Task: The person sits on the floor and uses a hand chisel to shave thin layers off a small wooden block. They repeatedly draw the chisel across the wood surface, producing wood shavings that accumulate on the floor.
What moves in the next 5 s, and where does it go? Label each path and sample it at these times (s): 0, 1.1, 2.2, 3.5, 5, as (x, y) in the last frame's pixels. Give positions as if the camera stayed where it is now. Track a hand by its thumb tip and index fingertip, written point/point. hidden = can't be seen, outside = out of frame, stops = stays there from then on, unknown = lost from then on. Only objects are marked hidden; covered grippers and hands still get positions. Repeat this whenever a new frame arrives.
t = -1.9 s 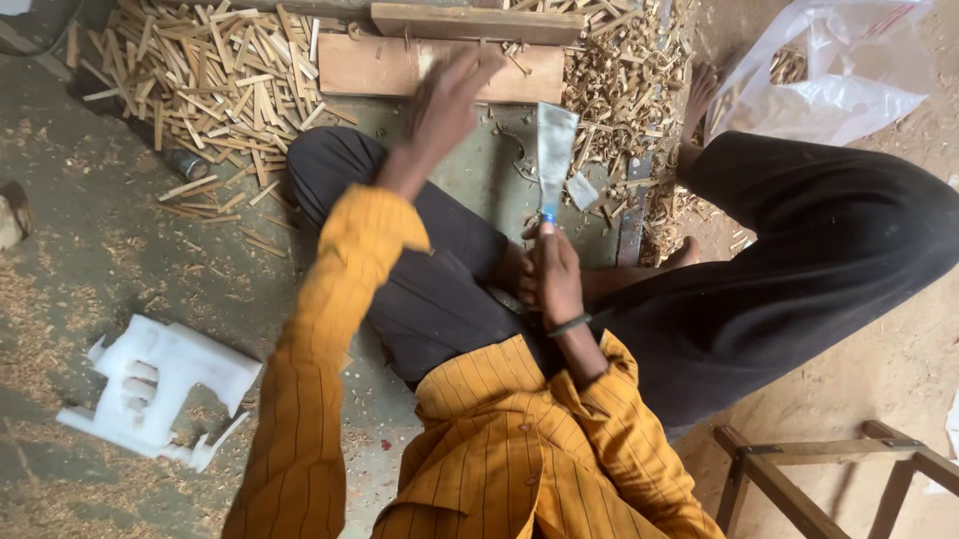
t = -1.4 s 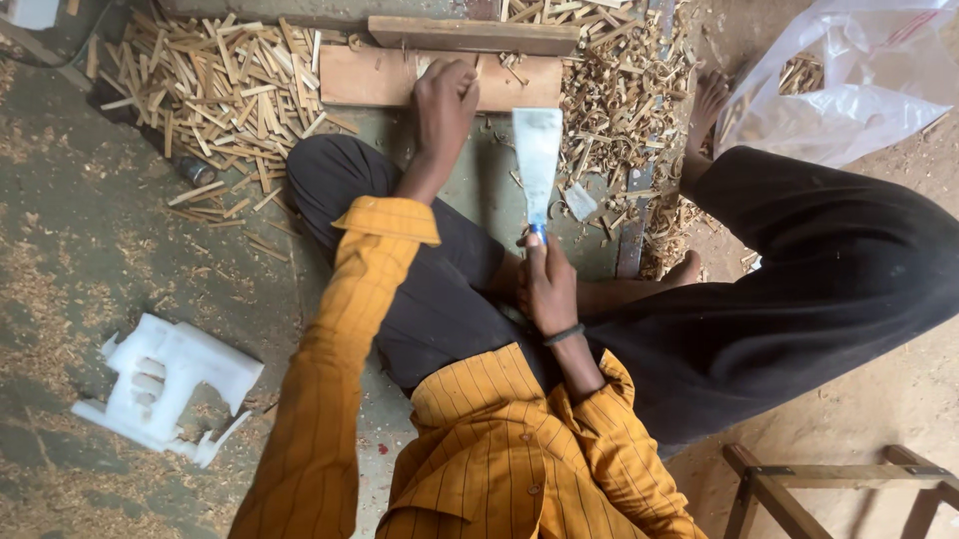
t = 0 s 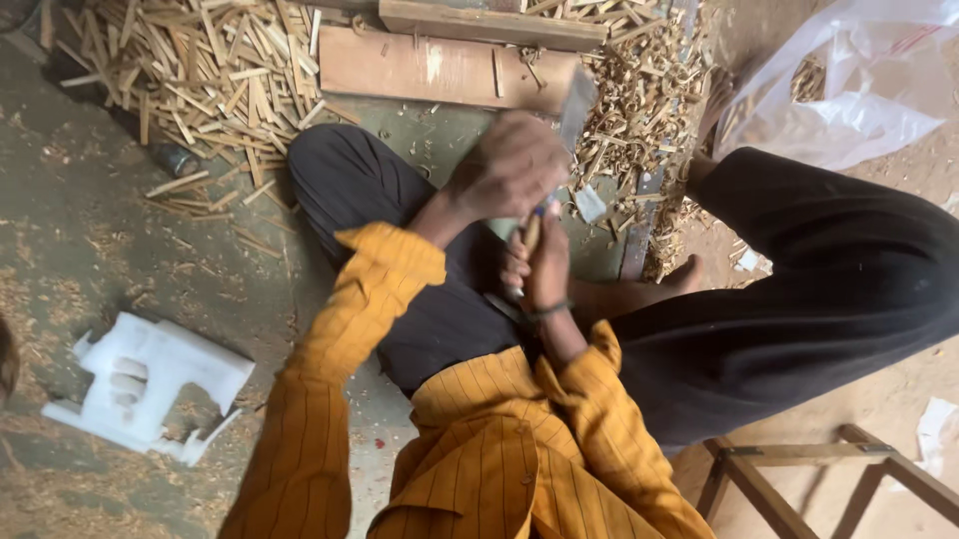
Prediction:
wide-bladed chisel with blue collar: (551, 180) (557, 207) (540, 210) (510, 156) (654, 243)
small thin wooden strip: (498, 72) (496, 53) (498, 48) (504, 52) (497, 58)
left hand: (552, 161)/(547, 160) (498, 64)/(483, 54) (508, 57)/(488, 56) (564, 176)/(526, 177) (489, 71)/(485, 64)
right hand: (555, 211)/(525, 243) (556, 244)/(536, 259) (541, 241)/(526, 257) (512, 199)/(509, 212) (646, 286)/(610, 290)

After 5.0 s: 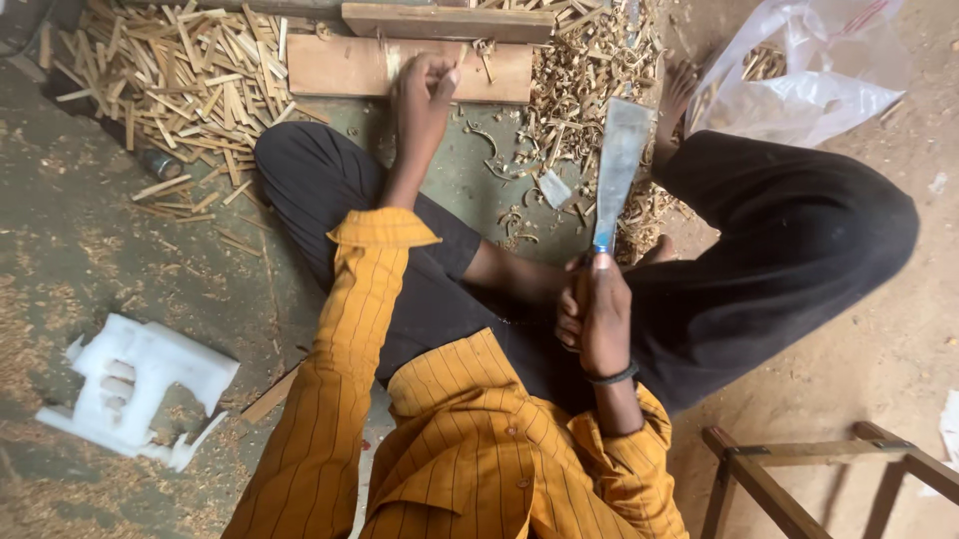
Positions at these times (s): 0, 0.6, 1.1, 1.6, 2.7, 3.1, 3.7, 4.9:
wide-bladed chisel with blue collar: (608, 217) (773, 205) (757, 210) (733, 204) (709, 174) (705, 170) (713, 172) (455, 178)
small thin wooden strip: hidden hidden hidden hidden (426, 89) (428, 77) (419, 85) (447, 59)
left hand: (451, 72)/(447, 65) (237, 62)/(257, 36) outside unknown
right hand: (604, 259)/(571, 267) (769, 252)/(703, 253) (754, 263)/(695, 262) (732, 257)/(680, 260) (707, 219)/(662, 224) (704, 214)/(662, 220) (707, 212)/(669, 220) (463, 229)/(463, 229)

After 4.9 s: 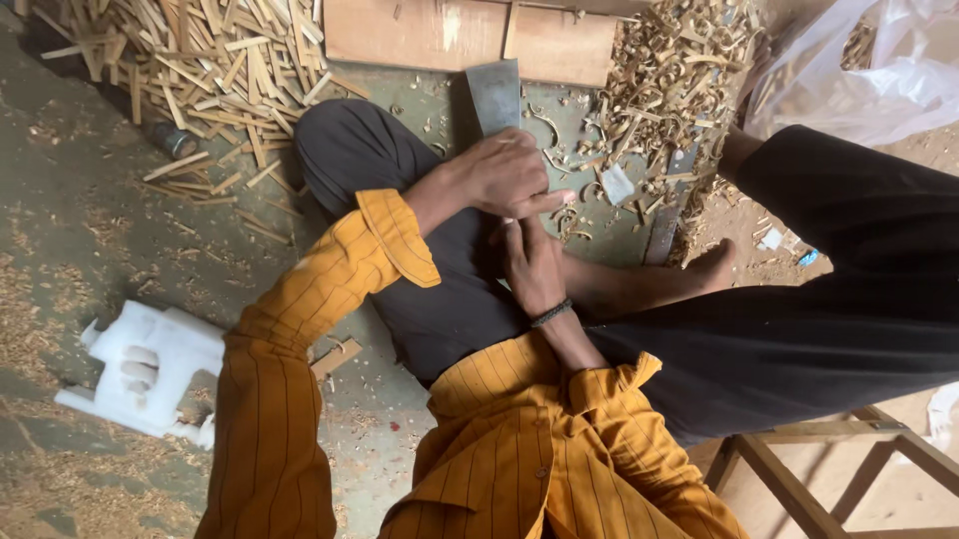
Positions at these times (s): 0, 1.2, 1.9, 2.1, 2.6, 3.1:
wide-bladed chisel with blue collar: (505, 162) (562, 171) (553, 179) (525, 169) (514, 160) (519, 119)
left hand: (567, 200)/(511, 196) (553, 80)/(551, 69) (511, 22)/(506, 24) (560, 152)/(537, 160) (568, 209)/(519, 209) (557, 154)/(535, 156)
right hand: (512, 221)/(509, 219) (559, 221)/(574, 180) (553, 227)/(567, 180) (532, 224)/(534, 205) (521, 224)/(514, 242) (522, 174)/(521, 191)

